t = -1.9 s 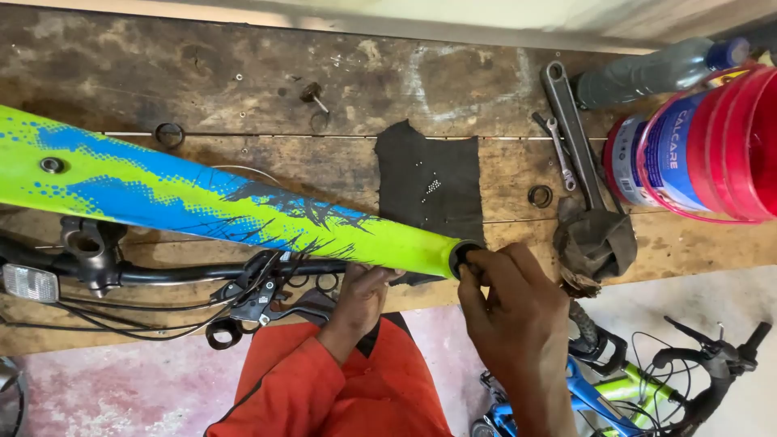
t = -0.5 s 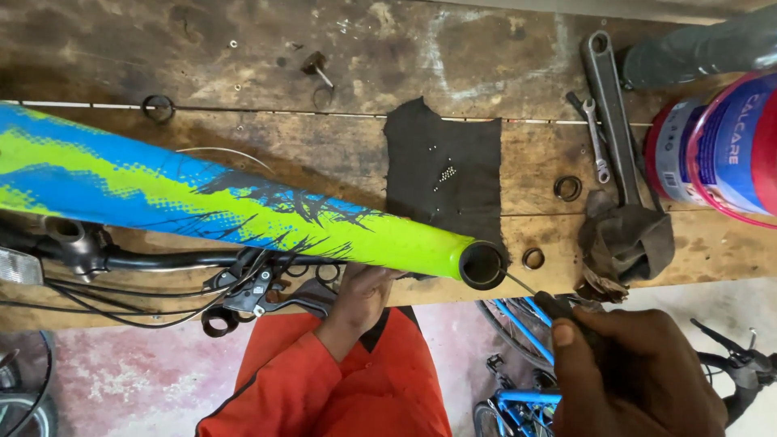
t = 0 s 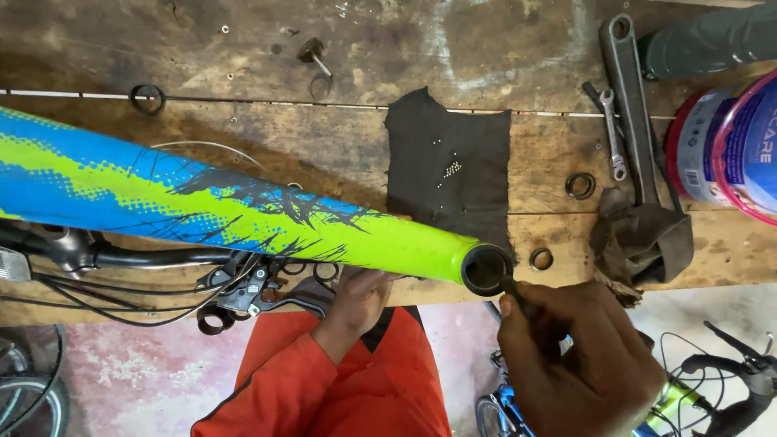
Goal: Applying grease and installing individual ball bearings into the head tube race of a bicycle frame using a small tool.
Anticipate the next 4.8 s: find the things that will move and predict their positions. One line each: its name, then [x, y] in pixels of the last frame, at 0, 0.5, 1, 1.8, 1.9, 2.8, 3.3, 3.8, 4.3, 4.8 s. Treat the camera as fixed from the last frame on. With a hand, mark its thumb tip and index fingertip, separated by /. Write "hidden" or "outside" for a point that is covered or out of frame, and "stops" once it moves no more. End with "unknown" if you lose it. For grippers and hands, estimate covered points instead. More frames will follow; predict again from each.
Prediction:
green and blue bicycle frame: [231, 209] [231, 215] [228, 212] [230, 204] [231, 203] [222, 192] [241, 166] [254, 162] [251, 170] [228, 174]
small black-handled screwdriver: [515, 295] [500, 283] [499, 285] [492, 284] [491, 284] [527, 298] [546, 305] [560, 290] hidden hidden
left hand: [403, 266]/[411, 242] [403, 265]/[412, 244] [406, 266]/[414, 242] [404, 266]/[415, 252] [404, 264]/[414, 251] [405, 266]/[408, 259] [393, 247]/[404, 215] [377, 209]/[405, 174] [381, 208]/[408, 185] [368, 210]/[411, 190]
right hand: [514, 285]/[517, 296] [485, 273]/[490, 270] [483, 274]/[492, 278] [477, 276]/[487, 284] [477, 276]/[488, 283] [503, 270]/[499, 266] [577, 332]/[582, 326] [598, 319]/[604, 314] unknown

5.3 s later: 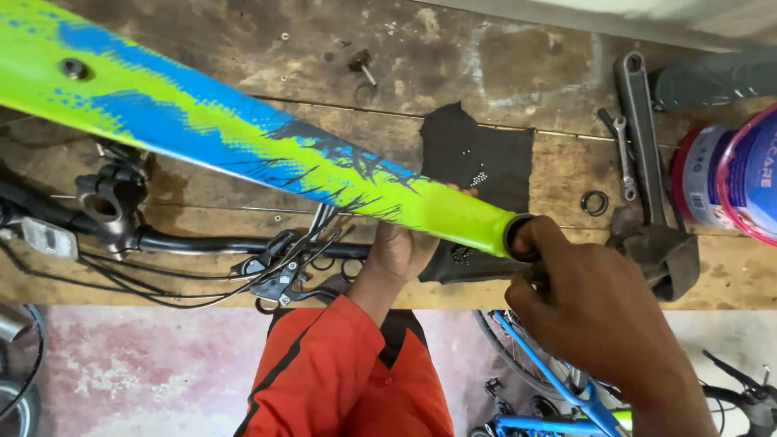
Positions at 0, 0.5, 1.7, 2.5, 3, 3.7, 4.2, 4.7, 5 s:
green and blue bicycle frame: [279, 153] [277, 145] [337, 172] [318, 177] [317, 182] [345, 191] [340, 190] [304, 187] [305, 181]
small black-handled screwdriver: hidden hidden [623, 298] [565, 286] [564, 274] [569, 281] [567, 274] [578, 283] [584, 288]
left hand: [401, 209]/[449, 187] [397, 209]/[450, 186] [421, 217]/[451, 188] [415, 220]/[443, 191] [418, 211]/[441, 195] [422, 207]/[443, 197] [419, 205]/[441, 196] [408, 208]/[431, 196] [405, 218]/[431, 195]
right hand: [525, 286]/[526, 253] [536, 275]/[540, 249] [661, 315]/[651, 296] [606, 278]/[577, 274] [603, 276]/[579, 264] [617, 272]/[582, 265] [614, 265]/[581, 258] [677, 313]/[670, 285] [581, 314]/[578, 279]

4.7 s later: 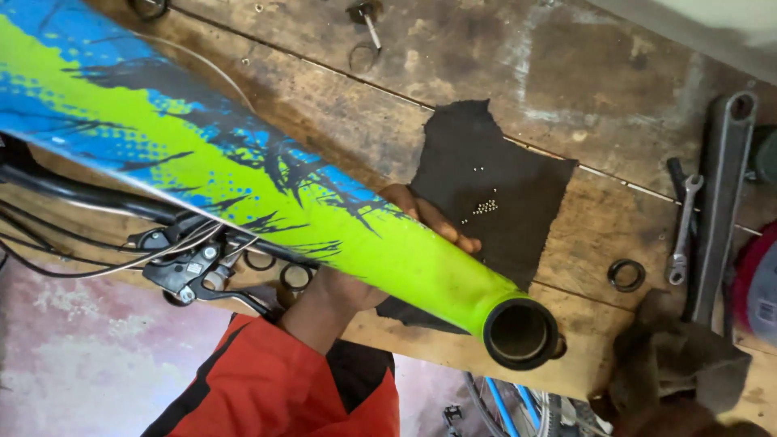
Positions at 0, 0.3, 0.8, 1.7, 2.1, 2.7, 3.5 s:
green and blue bicycle frame: [218, 168] [228, 158] [220, 150] [211, 152] [208, 152] [197, 142] [212, 140]
small black-handled screwdriver: [585, 397] [589, 400] [516, 371] [541, 376] [540, 396] [552, 383] [539, 358]
left hand: [370, 236]/[412, 225] [362, 249]/[411, 223] [338, 262]/[427, 230] [377, 247]/[411, 229] [364, 244]/[407, 220] [336, 258]/[424, 229] [335, 253]/[431, 228]
right hand: outside/[701, 414] [577, 435]/[585, 385] [491, 340]/[503, 338] [526, 378]/[526, 347] [533, 389]/[535, 374] [526, 358]/[533, 340] [567, 371]/[553, 348]

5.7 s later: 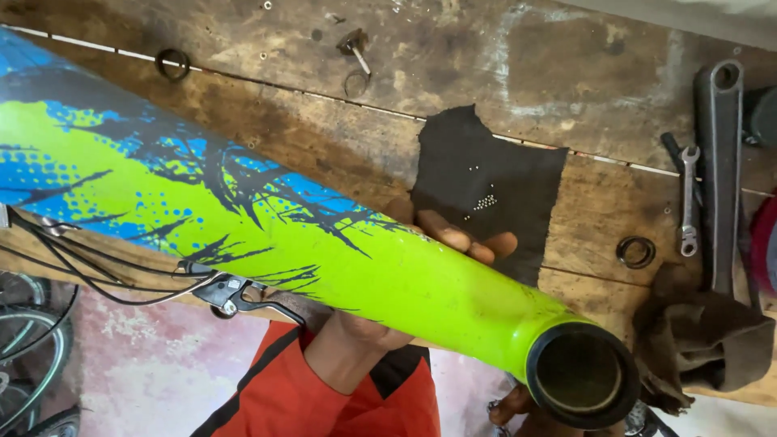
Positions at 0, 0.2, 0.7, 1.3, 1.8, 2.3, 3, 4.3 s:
green and blue bicycle frame: [218, 206] [212, 207] [213, 208] [226, 201] [245, 184] [255, 184] [252, 192] [264, 178]
left hand: [393, 255]/[425, 247] [383, 258]/[420, 240] [373, 264]/[416, 234] [383, 266]/[415, 233] [391, 235]/[418, 214] [394, 228]/[417, 209] [398, 219]/[415, 221] [395, 204]/[415, 209]

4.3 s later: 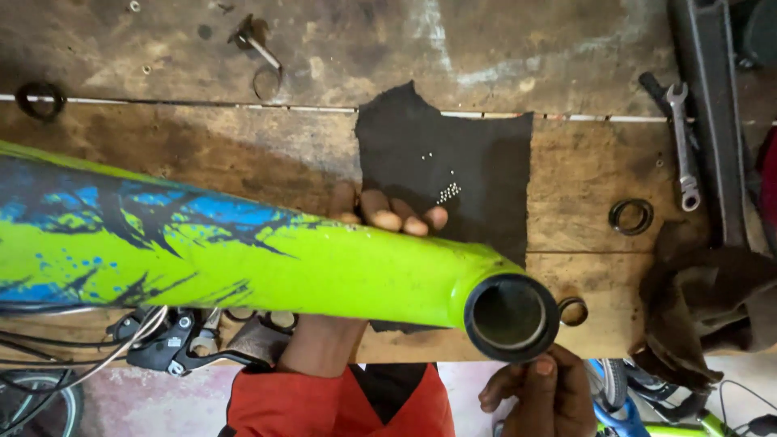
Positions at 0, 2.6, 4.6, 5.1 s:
green and blue bicycle frame: [140, 238] [124, 225] [142, 239] [144, 236]
left hand: [330, 228]/[353, 232] [304, 230]/[320, 211] [303, 265]/[336, 237] [308, 244]/[335, 235]

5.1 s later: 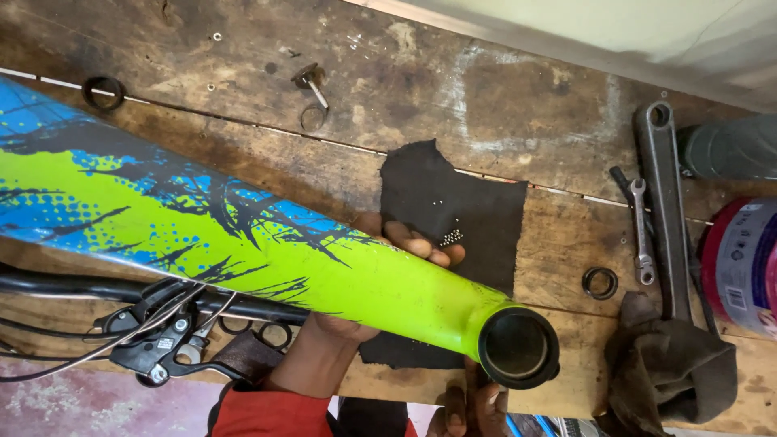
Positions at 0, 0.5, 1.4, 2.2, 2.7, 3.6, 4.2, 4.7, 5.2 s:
green and blue bicycle frame: [212, 226] [215, 224] [182, 279] [188, 234] [205, 241] [204, 266] [196, 262] [188, 261] [191, 256]
left hand: [352, 258]/[377, 254] [353, 263]/[380, 251] [323, 267]/[369, 270] [338, 265]/[393, 243] [356, 275]/[387, 264] [352, 269]/[381, 269] [354, 269]/[383, 269] [357, 271]/[385, 271] [362, 278]/[384, 269]

